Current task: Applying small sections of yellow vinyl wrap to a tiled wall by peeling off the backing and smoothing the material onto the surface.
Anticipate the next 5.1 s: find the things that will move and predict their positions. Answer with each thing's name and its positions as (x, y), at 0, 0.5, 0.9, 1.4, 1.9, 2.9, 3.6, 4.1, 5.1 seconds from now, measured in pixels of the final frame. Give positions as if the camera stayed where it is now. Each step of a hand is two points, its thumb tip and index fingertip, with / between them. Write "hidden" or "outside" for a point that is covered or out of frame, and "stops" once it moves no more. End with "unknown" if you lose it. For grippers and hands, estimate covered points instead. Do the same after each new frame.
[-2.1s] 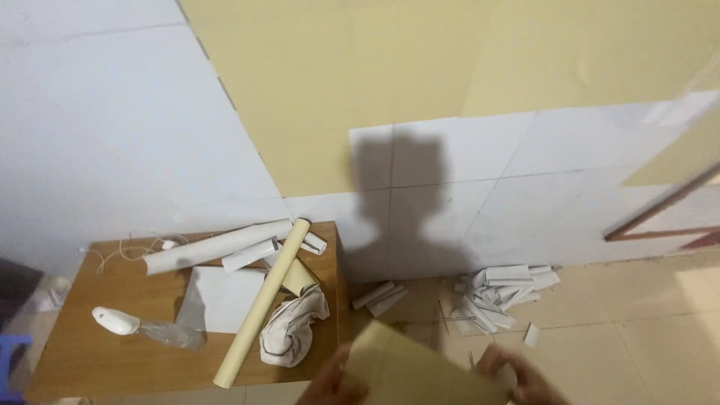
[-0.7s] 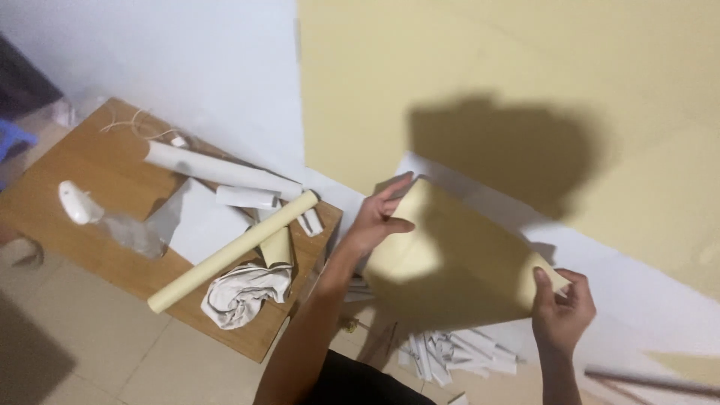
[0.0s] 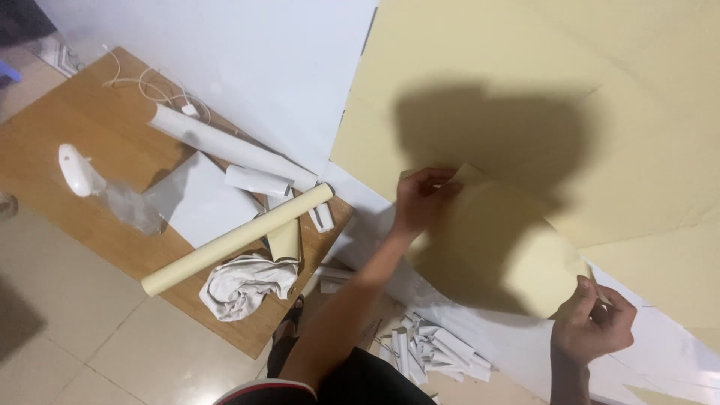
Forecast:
left hand: (458, 185)/(454, 176) (455, 182)/(434, 187) (451, 190)/(427, 199) (446, 187)/(416, 196) (453, 185)/(415, 199) stops
right hand: (591, 281)/(602, 290) (581, 275)/(588, 288) (560, 271)/(575, 262) (542, 273)/(551, 294) (544, 273)/(553, 276) (535, 275)/(543, 290) (532, 275)/(542, 301) (532, 278)/(547, 311) (571, 268)/(579, 275)

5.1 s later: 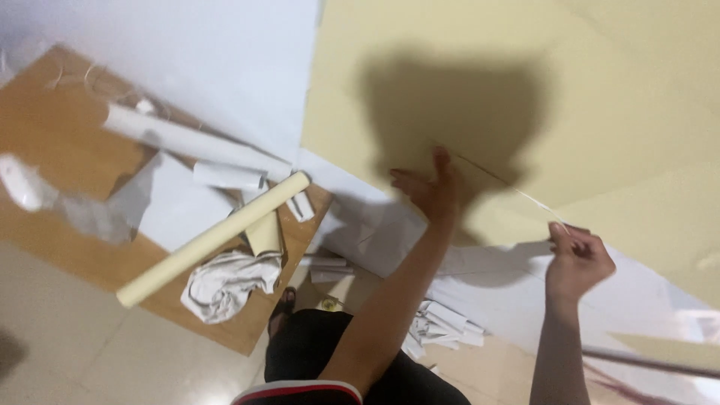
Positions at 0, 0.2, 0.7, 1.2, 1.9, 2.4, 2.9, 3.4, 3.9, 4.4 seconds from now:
small yellow vinyl sheet: (478, 205) (479, 204) (488, 208) (495, 211) (536, 358) (553, 362) (554, 348) (555, 345) (554, 344) (565, 330)
left hand: (438, 152)/(391, 174) (433, 150)/(389, 173) (443, 145)/(398, 172) (469, 148)/(414, 170) (536, 339)/(536, 339) (536, 351)/(541, 345) (538, 332)/(543, 330) (540, 330)/(544, 328) (531, 327)/(538, 332) (556, 328)/(561, 321)
right hand: (554, 224)/(563, 229) (558, 217)/(565, 228) (560, 217)/(571, 222) (566, 222)/(571, 228) (567, 351)/(575, 330) outside (576, 269)/(618, 236) (563, 272)/(601, 240) (581, 271)/(622, 238) (689, 351)/outside

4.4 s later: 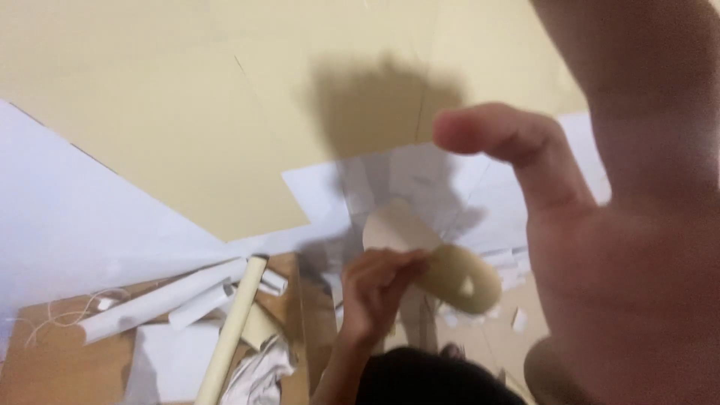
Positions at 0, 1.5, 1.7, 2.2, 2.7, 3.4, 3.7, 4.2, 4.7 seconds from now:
small yellow vinyl sheet: (432, 261) (451, 246) (464, 228) (479, 239) (525, 312) (528, 307) (528, 293) (528, 285) (512, 284)
left hand: (424, 265)/(425, 256) (357, 253)/(348, 255) (342, 240)/(340, 250) (353, 250)/(350, 257) (497, 277)/(516, 277) (509, 282)/(512, 282) (506, 284)/(507, 283) (516, 284)/(512, 290) (501, 289)/(489, 292)
right hand: (423, 248)/(433, 136) (611, 210)/(615, 224) (625, 238)/(617, 257) (633, 241)/(635, 250) (556, 250)/(564, 240) (558, 246)/(572, 250) (555, 241)/(573, 251) (558, 239)/(569, 254) (544, 234)/(557, 253)

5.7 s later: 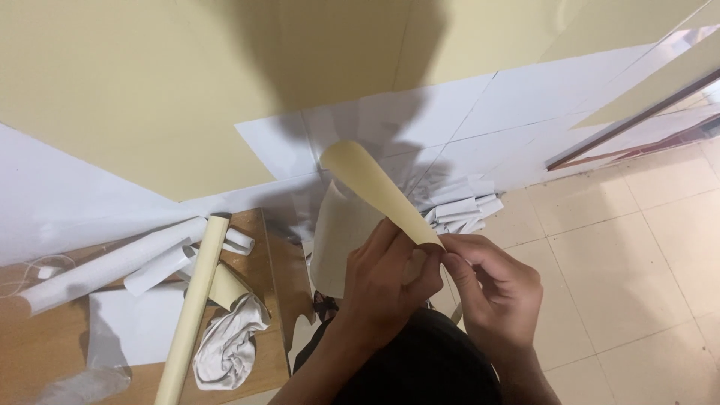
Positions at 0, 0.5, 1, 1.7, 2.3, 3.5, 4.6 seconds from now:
small yellow vinyl sheet: (362, 202) (374, 207) (397, 211) (376, 210) (384, 219) (378, 227) (373, 232)
left hand: (427, 255)/(425, 253) (425, 250)/(429, 249) (428, 242)/(427, 239) (404, 239)/(411, 244) (401, 249)/(402, 246) (379, 249)/(389, 255) (369, 245)/(379, 254)
right hand: (449, 254)/(435, 250) (441, 246)/(434, 249) (431, 249)/(430, 247) (425, 247)/(417, 250) (416, 256)/(417, 269) (401, 269)/(407, 286) (396, 277)/(402, 291)

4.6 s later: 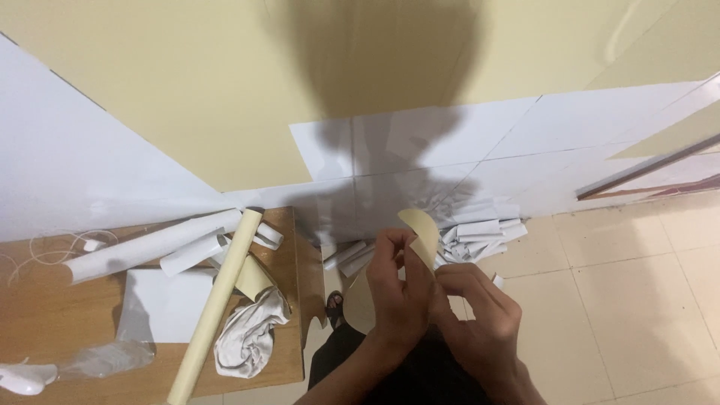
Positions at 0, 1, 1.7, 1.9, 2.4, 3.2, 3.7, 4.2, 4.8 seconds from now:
small yellow vinyl sheet: (414, 234) (405, 235) (397, 217) (397, 230) (403, 240) (392, 240) (402, 237) (410, 239) (412, 229)
left hand: (409, 246)/(417, 256) (437, 250)/(440, 261) (438, 262)/(430, 271) (437, 260)/(428, 269) (440, 262)/(433, 266) (432, 250)/(432, 250) (439, 252)/(437, 247) (435, 258)/(430, 237) (433, 266)/(426, 270)
right hand: (433, 279)/(438, 293) (455, 269)/(456, 274) (448, 262)/(441, 254) (442, 268)/(438, 264) (451, 262)/(450, 271) (443, 261)/(437, 265) (448, 258)/(441, 267) (454, 262)/(447, 271) (434, 265)/(440, 270)

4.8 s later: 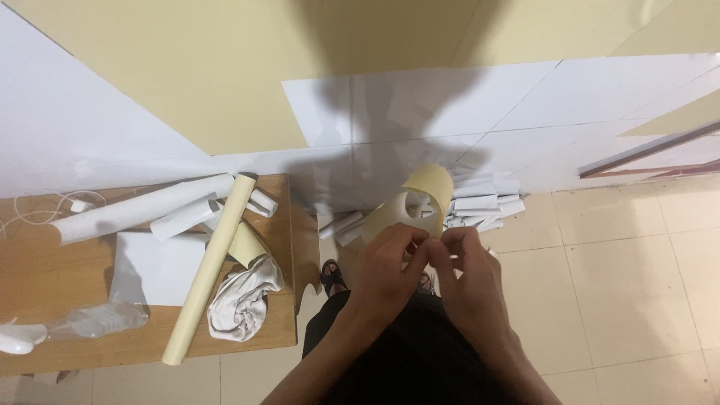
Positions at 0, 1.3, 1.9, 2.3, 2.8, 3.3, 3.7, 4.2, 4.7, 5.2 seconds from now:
small yellow vinyl sheet: (412, 202) (398, 205) (404, 222) (397, 217) (405, 214) (406, 210) (408, 208) (407, 217) (409, 222) (380, 216)
left hand: (432, 242)/(425, 246) (416, 242)/(412, 251) (434, 251)/(429, 258) (426, 245)/(427, 252) (430, 249)/(425, 260) (416, 251)/(415, 256) (407, 250)/(403, 258) (405, 265)/(398, 274) (420, 252)/(411, 263) (405, 249)/(402, 256)
right hand: (433, 241)/(439, 246) (441, 251)/(439, 261) (431, 249)/(434, 264) (435, 255)/(438, 270) (441, 243)/(440, 254) (441, 248)/(442, 261) (439, 247)/(444, 262) (434, 250)/(440, 262) (415, 250)/(427, 265) (417, 253)/(425, 272)

